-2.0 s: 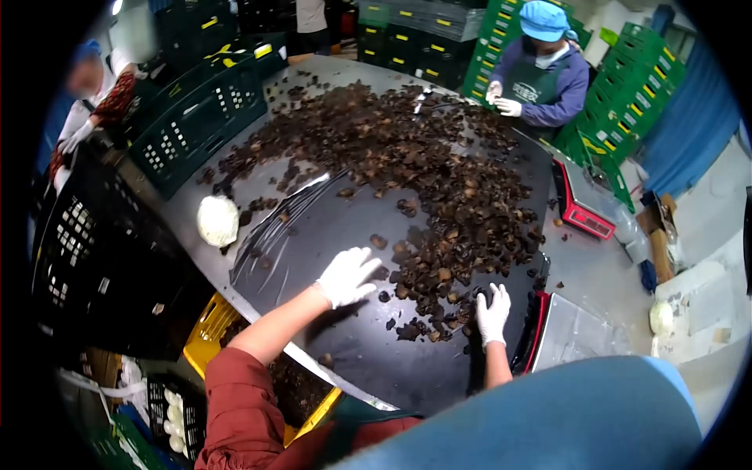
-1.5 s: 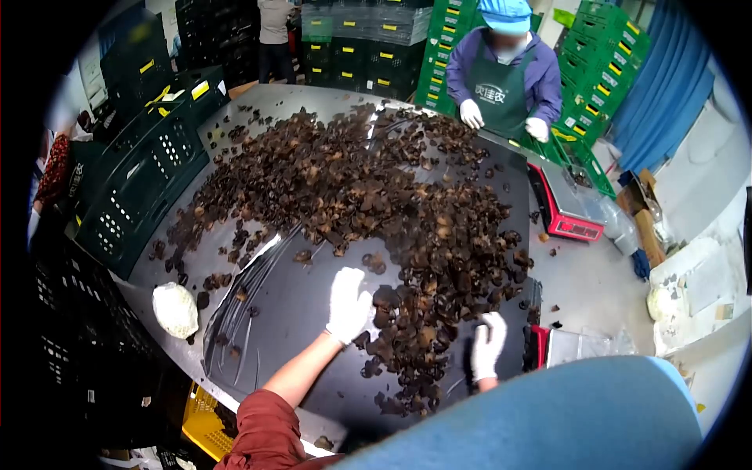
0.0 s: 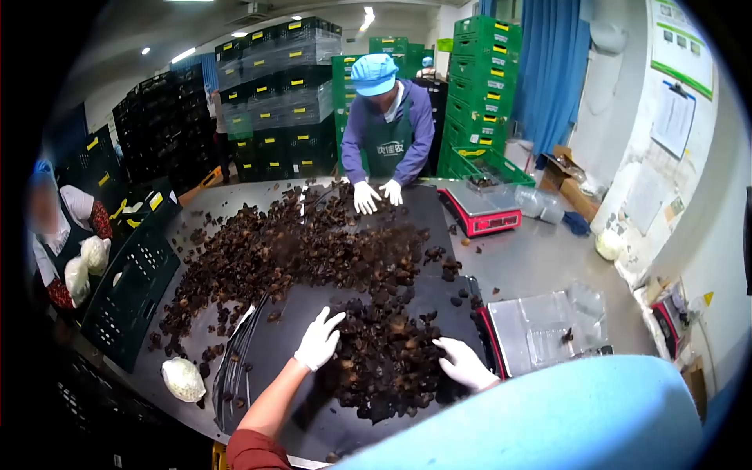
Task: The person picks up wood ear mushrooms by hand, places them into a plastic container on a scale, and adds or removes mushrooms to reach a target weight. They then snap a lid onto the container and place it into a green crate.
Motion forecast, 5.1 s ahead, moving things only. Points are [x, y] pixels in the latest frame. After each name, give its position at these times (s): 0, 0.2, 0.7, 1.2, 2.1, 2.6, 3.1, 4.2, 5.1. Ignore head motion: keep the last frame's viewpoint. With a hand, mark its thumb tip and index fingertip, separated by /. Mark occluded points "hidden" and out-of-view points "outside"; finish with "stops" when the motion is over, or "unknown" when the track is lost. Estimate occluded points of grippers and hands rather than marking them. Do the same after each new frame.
left hand: [337, 335]/[341, 315] [306, 389]/[300, 371] [304, 435]/[291, 422] [302, 434]/[290, 423] [303, 434]/[292, 424] [305, 434]/[293, 424] [306, 435]/[294, 424] [410, 426]/[396, 402] [386, 453]/[354, 426]
right hand: [441, 362]/[436, 342] [470, 408]/[468, 395] [477, 418]/[474, 415] [479, 417]/[476, 417] [480, 416]/[476, 414] [479, 416]/[475, 414] [478, 416]/[474, 413] [424, 414]/[423, 389] [457, 446]/[450, 423]

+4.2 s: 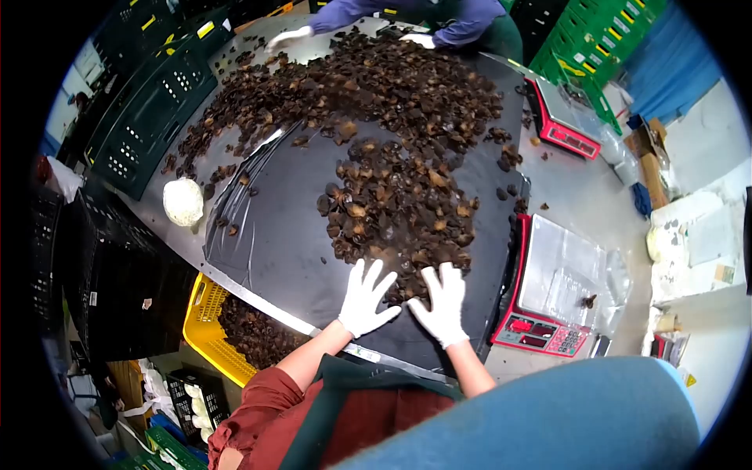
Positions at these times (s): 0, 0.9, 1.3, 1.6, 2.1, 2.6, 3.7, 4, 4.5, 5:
left hand: [396, 309]/[393, 276] [359, 329]/[337, 287] [395, 342]/[394, 310] [365, 309]/[369, 292] [352, 303]/[340, 279] [256, 288]/[237, 271] [322, 305]/[309, 277] [355, 325]/[351, 294] [374, 333]/[375, 304] [357, 320]/[348, 289]
right hand: [416, 302]/[428, 273] [431, 354]/[437, 324] [418, 339]/[429, 306] [447, 321]/[443, 304] [398, 308]/[395, 292] [364, 303]/[362, 289] [378, 298]/[372, 288] [386, 298]/[383, 288] [391, 353]/[385, 325] [447, 333]/[454, 312]

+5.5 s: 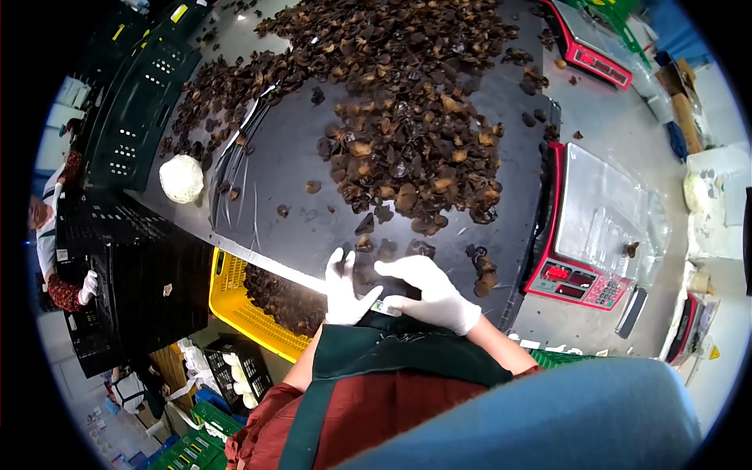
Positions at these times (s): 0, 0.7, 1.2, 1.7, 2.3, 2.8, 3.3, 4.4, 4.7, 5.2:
handful of wood ear mushrooms: hidden [478, 269] [478, 269] [483, 272] [490, 261] [482, 274] [453, 295] [623, 251] stops
left hand: [378, 288]/[352, 252] [342, 261]/[342, 247] [374, 226]/[369, 219] [413, 290]/[416, 280] [403, 257]/[402, 245] [391, 264]/[392, 258] [400, 285]/[398, 275] [593, 236]/[598, 226] [451, 284]/[466, 261] [399, 257]/[405, 259]
right hand: [393, 300]/[383, 274] [419, 249]/[414, 239] [419, 260]/[423, 243] [491, 279]/[491, 258] [483, 261]/[497, 240] [475, 273]/[477, 270] [450, 299]/[449, 295] [630, 261]/[639, 238] [626, 267]/[631, 247] [449, 308]/[439, 282]

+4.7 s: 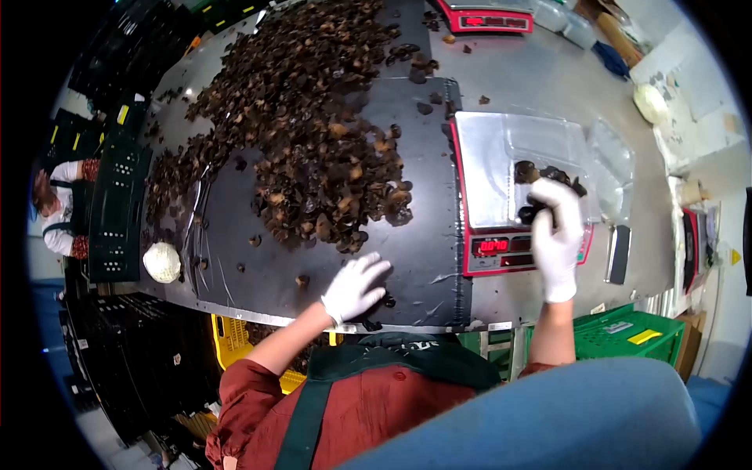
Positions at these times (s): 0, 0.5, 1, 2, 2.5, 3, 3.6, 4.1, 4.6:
handful of wood ear mushrooms: hidden hidden hidden hidden hidden [344, 286] [384, 267] [353, 245] [370, 258]
left hand: [381, 290]/[387, 265] [332, 279]/[339, 280] [315, 277]/[313, 272] [342, 278]/[334, 254] [312, 279]/[306, 268] [280, 270]/[289, 266] [329, 280]/[329, 273] [328, 240]/[317, 227] [258, 262]/[264, 263]
right hand: [548, 214]/[539, 190] [384, 314]/[365, 292] [399, 281]/[388, 275] [356, 283]/[340, 266] [361, 287]/[348, 259] [353, 308]/[352, 296] [372, 268]/[379, 263] [343, 246]/[342, 240] [359, 248]/[362, 252]

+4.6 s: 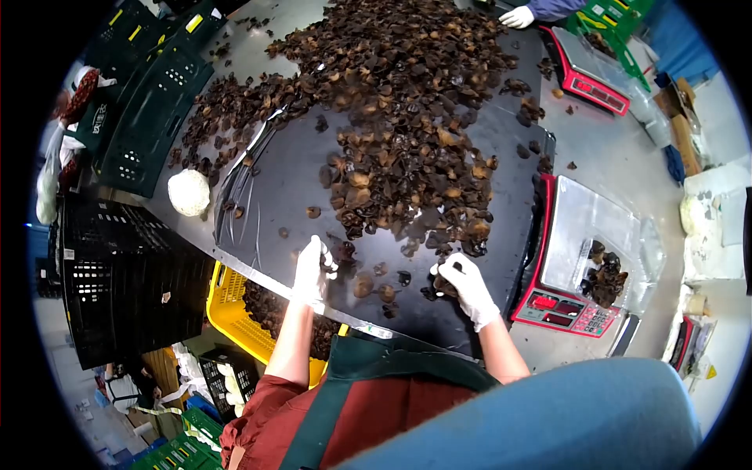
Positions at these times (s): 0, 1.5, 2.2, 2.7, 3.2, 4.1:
handful of wood ear mushrooms: [445, 280] [419, 283] [602, 283] [603, 275] stops
left hand: [321, 240]/[326, 244] [415, 276]/[416, 252] [597, 306]/[609, 263] [557, 260]/[561, 249] [462, 263]/[467, 260] [350, 253]/[353, 265]
right hand: [441, 267]/[439, 271] [430, 271]/[419, 265] [607, 281]/[618, 271] [627, 290]/[649, 265] [596, 333]/[606, 311] [470, 237]/[466, 230]

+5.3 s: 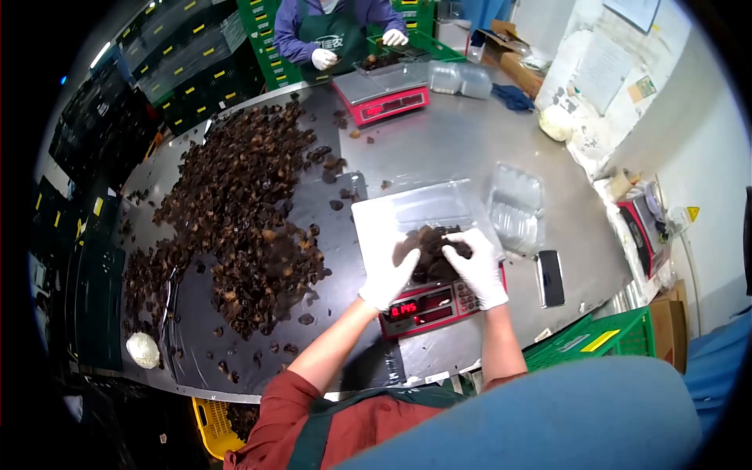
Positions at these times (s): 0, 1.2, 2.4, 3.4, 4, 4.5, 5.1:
left hand: [416, 256]/[411, 244] [423, 248]/[413, 224] [314, 285]/[330, 277] [404, 266]/[395, 238] [293, 258]/[296, 255] [241, 319]/[231, 314] [278, 283]/[274, 274]
right hand: [447, 249]/[449, 238] [437, 271]/[442, 264] [479, 237]/[477, 228] [468, 245]/[467, 236] [481, 244]/[477, 235] [469, 246]/[464, 237] [494, 263]/[490, 255]

